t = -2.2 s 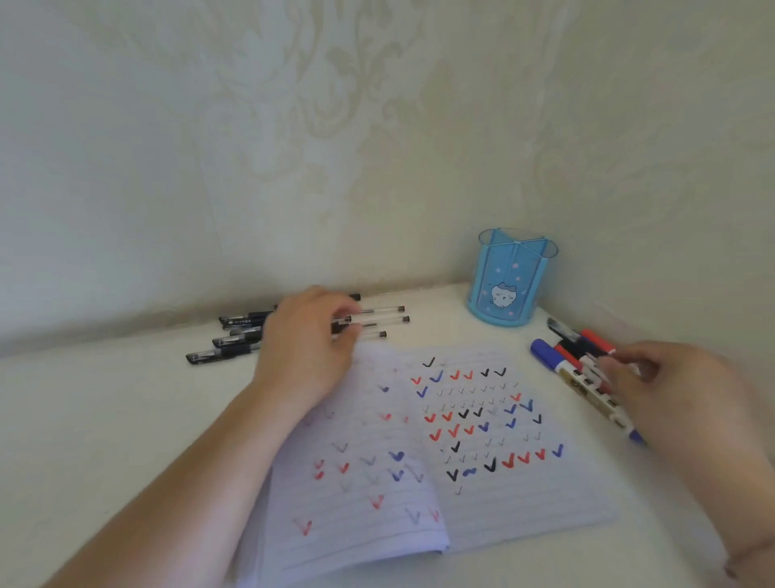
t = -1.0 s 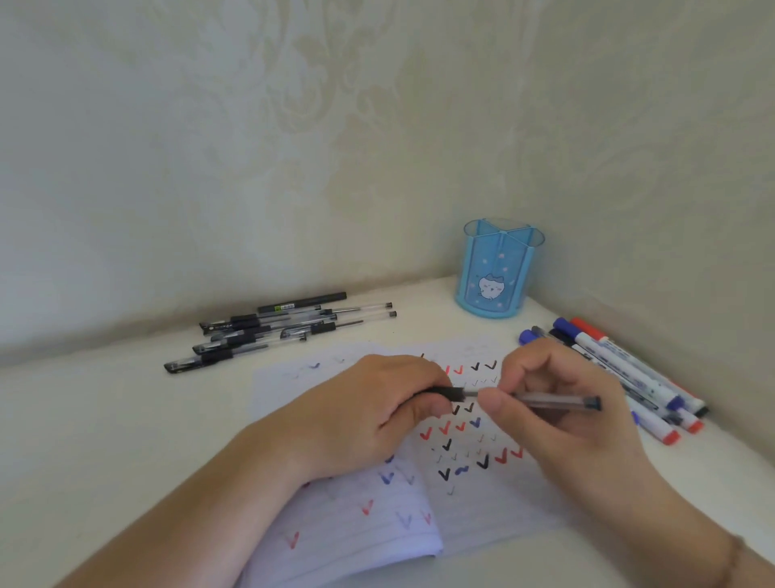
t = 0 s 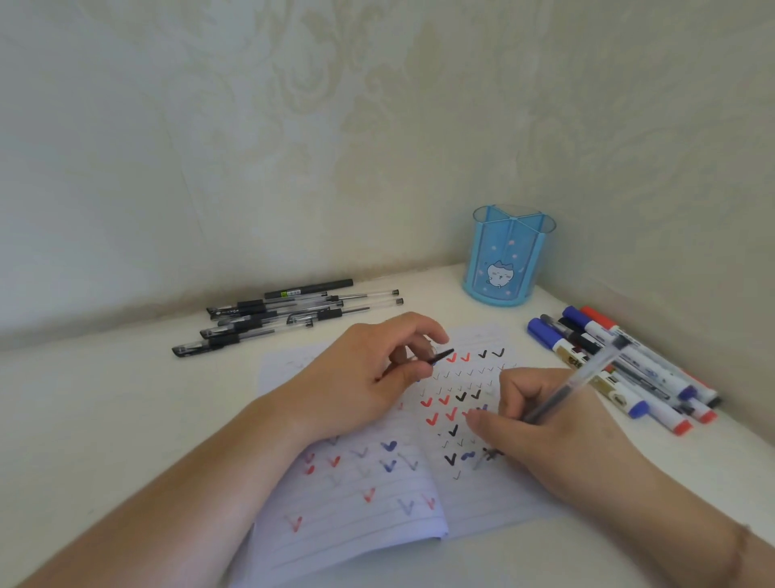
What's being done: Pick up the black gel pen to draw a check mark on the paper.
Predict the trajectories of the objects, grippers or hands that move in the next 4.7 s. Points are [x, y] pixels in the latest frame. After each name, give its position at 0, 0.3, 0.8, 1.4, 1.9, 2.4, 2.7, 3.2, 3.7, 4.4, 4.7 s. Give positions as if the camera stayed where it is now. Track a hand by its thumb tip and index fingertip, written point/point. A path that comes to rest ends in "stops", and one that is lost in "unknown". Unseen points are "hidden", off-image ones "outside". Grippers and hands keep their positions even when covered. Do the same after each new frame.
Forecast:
black gel pen with clear barrel: [551, 404] [543, 409] [581, 383] [521, 384] [539, 353] [614, 320] [592, 337] stops
black gel pen with clear barrel: [345, 312] [345, 312] [345, 312] [345, 312] [345, 312] [345, 312] [345, 312] [337, 309] [562, 400] [590, 416] [578, 391]
black gel pen with clear barrel: [245, 336] [245, 336] [245, 336] [245, 336] [245, 336] [245, 336] [245, 336] [222, 361] [253, 357] stops
left hand: [428, 364]/[446, 342] [432, 374]/[452, 359] [436, 381]/[451, 359] [444, 388]/[451, 375] [462, 379]/[469, 352] [314, 313]/[315, 295] [310, 317]/[311, 304] [308, 314]/[319, 303] [467, 392]/[486, 388] [475, 420]/[403, 412] [429, 362]/[424, 388]
right hand: [466, 412]/[521, 430] [469, 429]/[517, 441] [468, 380]/[507, 388] [477, 379]/[483, 384] [484, 371]/[478, 358] [613, 333]/[619, 329] [592, 359]/[608, 363] [587, 343]/[593, 347] [482, 395]/[497, 390] [527, 393]/[528, 397] [475, 402]/[523, 421]

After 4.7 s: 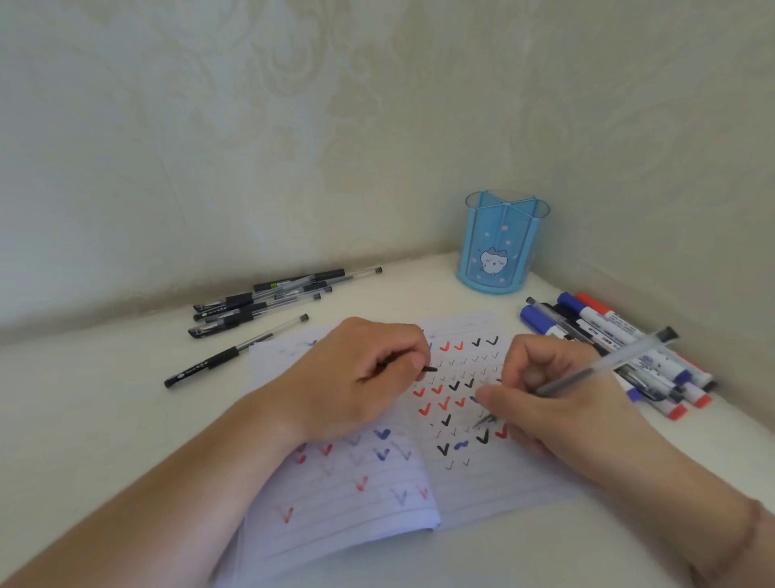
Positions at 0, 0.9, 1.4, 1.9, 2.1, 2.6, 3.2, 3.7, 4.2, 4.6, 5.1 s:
black gel pen with clear barrel: [572, 377] [563, 379] [549, 362] [541, 372] [544, 378] [601, 278] [599, 336] hidden hidden hidden hidden
black gel pen with clear barrel: [239, 350] [239, 350] [239, 350] [239, 350] [239, 350] [239, 350] [374, 360] [488, 368] [518, 412] [603, 362] [552, 379]
left hand: [420, 351]/[416, 377] [441, 392]/[448, 357] [448, 363]/[457, 337] [454, 364]/[465, 373] [455, 363]/[469, 378] [326, 306]/[335, 294] [264, 301]/[269, 306] [458, 372]/[450, 376] [474, 408]/[478, 409] [385, 325]/[429, 320] [424, 355]/[445, 316]
right hand: [468, 390]/[516, 408] [460, 396]/[519, 413] [507, 361]/[506, 360] [482, 374]/[504, 383] [478, 385]/[495, 387] [589, 295]/[618, 260] [594, 304]/[602, 308] [515, 340]/[560, 396] [479, 388]/[532, 426] [476, 381]/[505, 400] [469, 412]/[528, 423]

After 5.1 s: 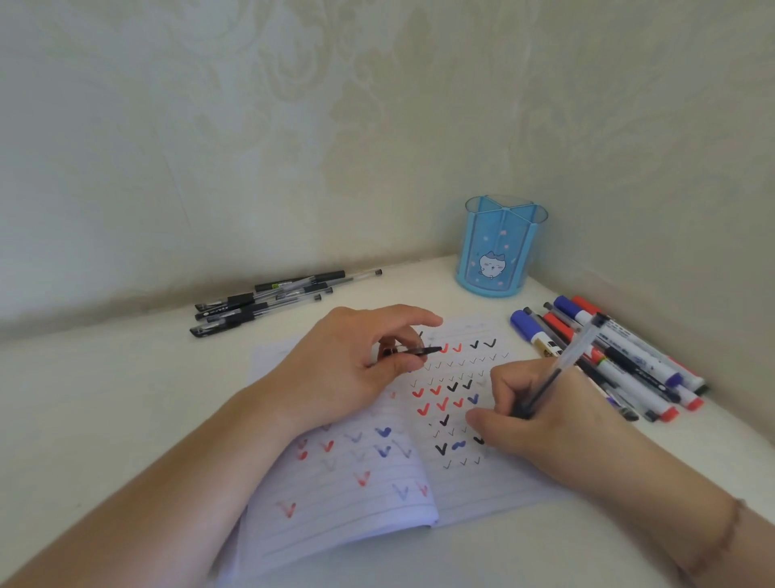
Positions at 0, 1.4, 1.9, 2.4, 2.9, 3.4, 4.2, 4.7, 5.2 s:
black gel pen with clear barrel: [549, 381] [522, 372] [531, 360] [592, 313] [591, 335] hidden hidden hidden hidden
black gel pen with clear barrel: [262, 313] [262, 313] [262, 313] [262, 313] [268, 296] [494, 370] [560, 394] [571, 371] [561, 376]
left hand: [423, 356]/[444, 319] [453, 376]/[464, 324] [456, 369]/[468, 320] [271, 304]/[279, 290] [251, 313]/[263, 311] [469, 386]/[470, 370] [476, 416]/[470, 381] [429, 351]/[443, 321] [439, 364]/[448, 320]
right hand: [466, 413]/[524, 424] [480, 381]/[469, 363] [473, 368]/[471, 356] [587, 318]/[599, 314] [575, 335]/[575, 328] [500, 364]/[523, 384] [522, 361]/[519, 405] [480, 391]/[545, 411] [495, 407]/[539, 417]

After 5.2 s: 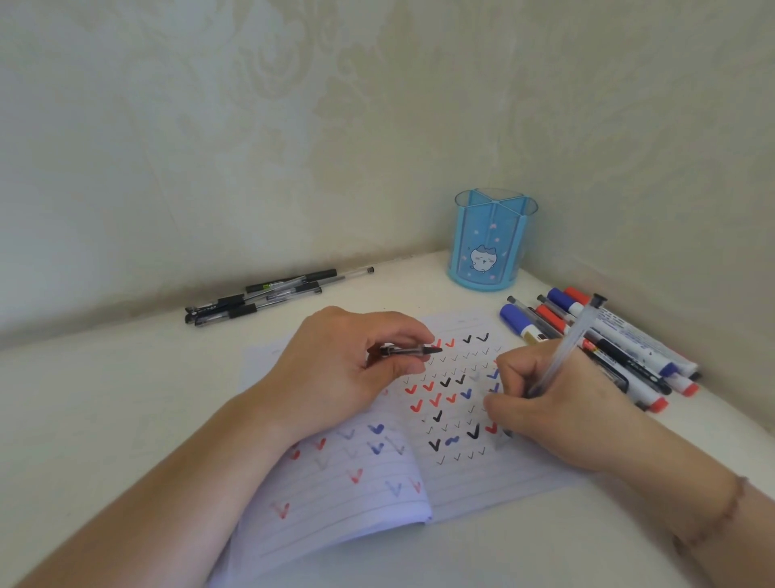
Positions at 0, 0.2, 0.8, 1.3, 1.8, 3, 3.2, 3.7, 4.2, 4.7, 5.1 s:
black gel pen with clear barrel: [551, 369] [550, 365] [543, 359] [522, 366] [468, 325] hidden hidden hidden hidden hidden hidden
black gel pen with clear barrel: [259, 306] [259, 306] [259, 306] [259, 306] [259, 306] hidden hidden hidden [249, 304] [502, 305] [538, 399]
left hand: [429, 360]/[437, 316] [431, 360]/[439, 327] [436, 367]/[446, 328] [452, 368]/[472, 305] [420, 344]/[429, 287] outside outside outside [238, 306]/[243, 296] [402, 291]/[430, 296] [476, 381]/[458, 384]
right hand: [487, 402]/[530, 410] [489, 394]/[533, 399] [492, 356]/[493, 346] [497, 380]/[483, 371] [512, 313]/[535, 311] unknown

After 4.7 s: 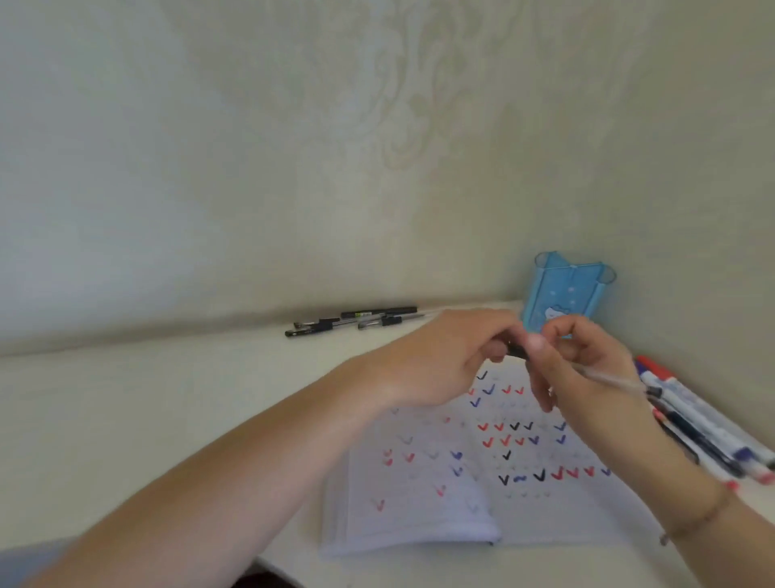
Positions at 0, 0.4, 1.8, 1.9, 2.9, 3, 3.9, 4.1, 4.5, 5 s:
black gel pen with clear barrel: [579, 370] [609, 452] [639, 424] [630, 428] [591, 423] [590, 424] [642, 389] [648, 397] stops
black gel pen with clear barrel: [403, 318] [403, 318] [403, 318] [403, 318] [403, 318] [403, 318] [403, 318] [403, 318] [399, 320] [492, 321]
left hand: [488, 342]/[511, 350] [547, 431]/[528, 429] [515, 433]/[520, 402] [518, 433]/[520, 400] [536, 424]/[532, 405] [538, 424]/[535, 401] [407, 334]/[402, 317] [385, 328]/[383, 316] [383, 325]/[373, 312] [449, 318]/[462, 319]
right hand: [528, 337]/[538, 350] [567, 426]/[568, 433] [559, 417]/[605, 443] [590, 431]/[595, 429] [564, 419]/[562, 416] [566, 426]/[558, 420] [640, 394]/[680, 421] [640, 400]/[676, 427] [639, 392]/[656, 410] [588, 399]/[597, 399]

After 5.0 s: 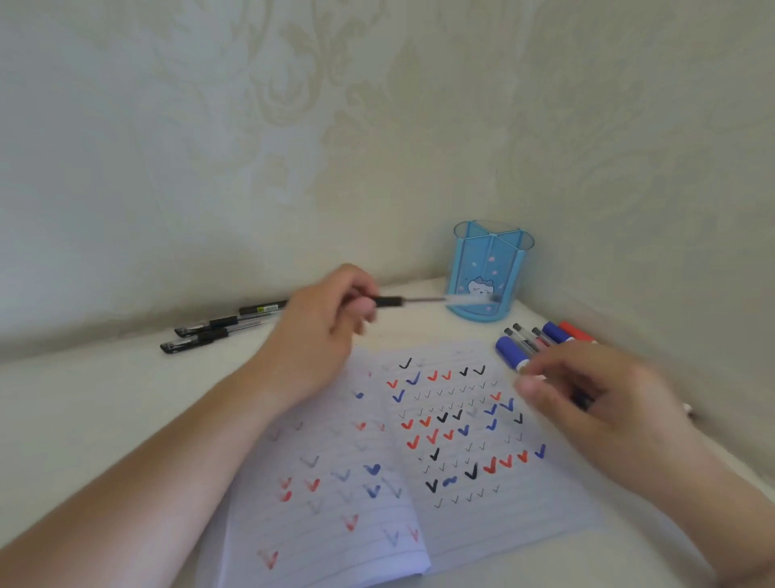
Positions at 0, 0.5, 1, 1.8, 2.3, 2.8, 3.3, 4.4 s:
black gel pen with clear barrel: [412, 301] [550, 472] [603, 402] [584, 420] [563, 424] [523, 421] [526, 424] [573, 362]
left hand: [362, 302]/[377, 301] [482, 438]/[485, 443] [434, 401]/[446, 416] [408, 409]/[427, 425] [438, 407]/[455, 389] [465, 423]/[499, 345] [464, 413]/[492, 318] [258, 320]/[259, 317]

